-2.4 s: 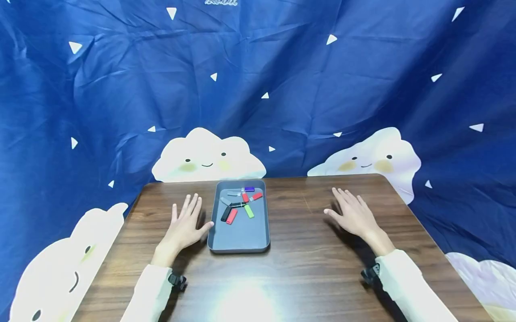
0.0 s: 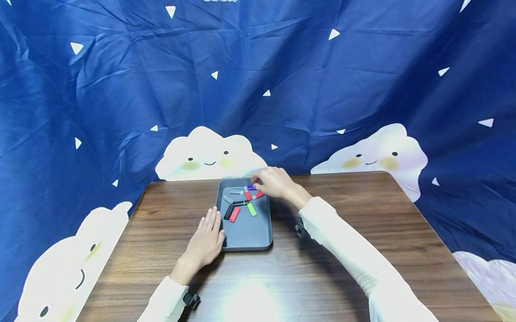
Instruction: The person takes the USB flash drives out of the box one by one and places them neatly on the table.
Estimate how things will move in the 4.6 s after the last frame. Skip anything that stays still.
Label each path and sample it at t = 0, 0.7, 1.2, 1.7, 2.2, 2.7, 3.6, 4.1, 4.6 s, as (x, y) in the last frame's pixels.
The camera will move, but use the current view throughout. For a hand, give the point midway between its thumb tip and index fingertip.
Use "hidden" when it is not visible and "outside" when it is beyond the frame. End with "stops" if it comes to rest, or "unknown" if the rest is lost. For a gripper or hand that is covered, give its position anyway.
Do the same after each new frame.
right hand: (259, 184) (247, 184) (240, 187) (236, 190) (233, 193) (232, 195) (231, 199) (233, 201) (236, 203)

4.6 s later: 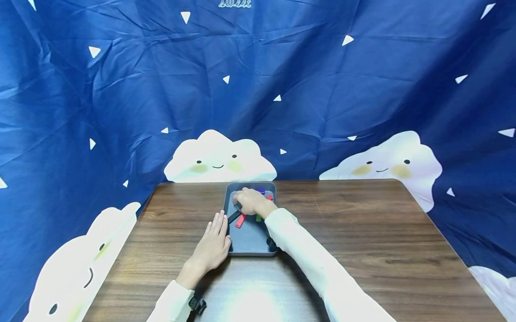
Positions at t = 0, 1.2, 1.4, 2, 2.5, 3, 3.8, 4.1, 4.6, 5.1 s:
gray USB flash drive: (238, 206) (240, 206) (240, 206) (240, 205) (241, 205) (246, 205) (250, 204) (253, 203) (261, 202) (267, 202)
right hand: (244, 207) (245, 206) (245, 205) (244, 204) (244, 202) (248, 202) (253, 202) (256, 201) (265, 202) (271, 201)

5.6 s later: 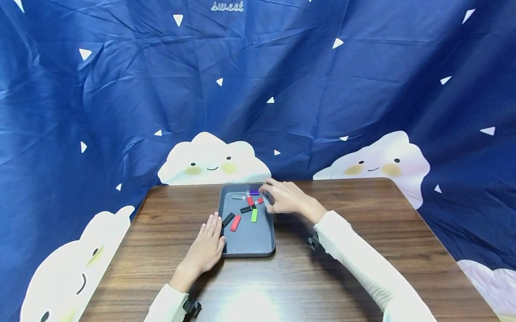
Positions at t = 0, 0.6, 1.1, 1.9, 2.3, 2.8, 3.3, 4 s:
gray USB flash drive: (266, 200) (272, 199) (279, 197) (285, 195) (288, 194) (290, 196) (291, 198) (291, 201)
right hand: (270, 200) (276, 197) (283, 196) (289, 195) (292, 193) (293, 195) (294, 197) (295, 200)

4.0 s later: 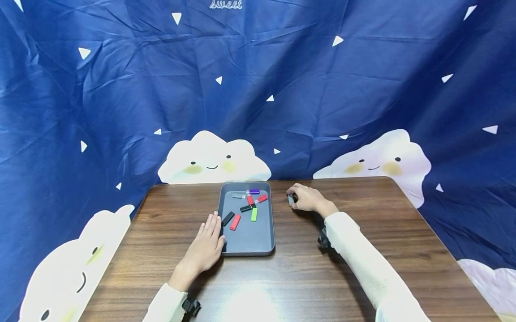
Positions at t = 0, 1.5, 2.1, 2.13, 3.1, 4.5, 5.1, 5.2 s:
right hand: (295, 199) (295, 199) (290, 196) (290, 195) (274, 194) (258, 187) (253, 189) (253, 190)

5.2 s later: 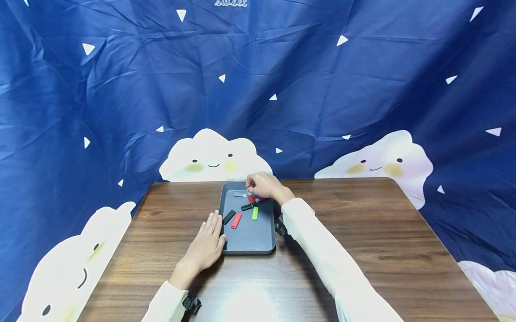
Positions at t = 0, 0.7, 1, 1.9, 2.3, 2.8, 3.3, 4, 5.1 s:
right hand: (254, 188) (256, 193) (256, 195) (255, 202) (253, 201) (250, 202) (252, 201) stops

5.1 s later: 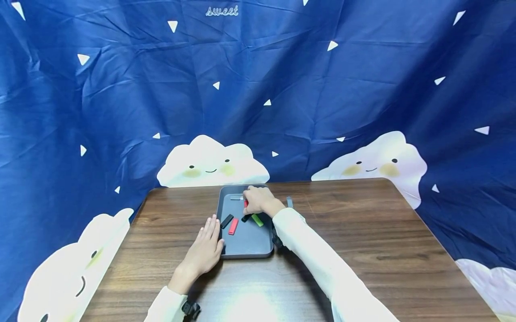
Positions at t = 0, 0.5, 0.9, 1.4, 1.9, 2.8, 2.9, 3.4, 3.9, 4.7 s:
red USB flash drive: (246, 203) (249, 202) (253, 201) (255, 199) (261, 197) (271, 193) (272, 193) (281, 192) (288, 192) (300, 191)
right hand: (252, 207) (254, 204) (257, 202) (259, 200) (265, 197) (275, 192) (277, 192) (285, 192) (292, 192) (304, 191)

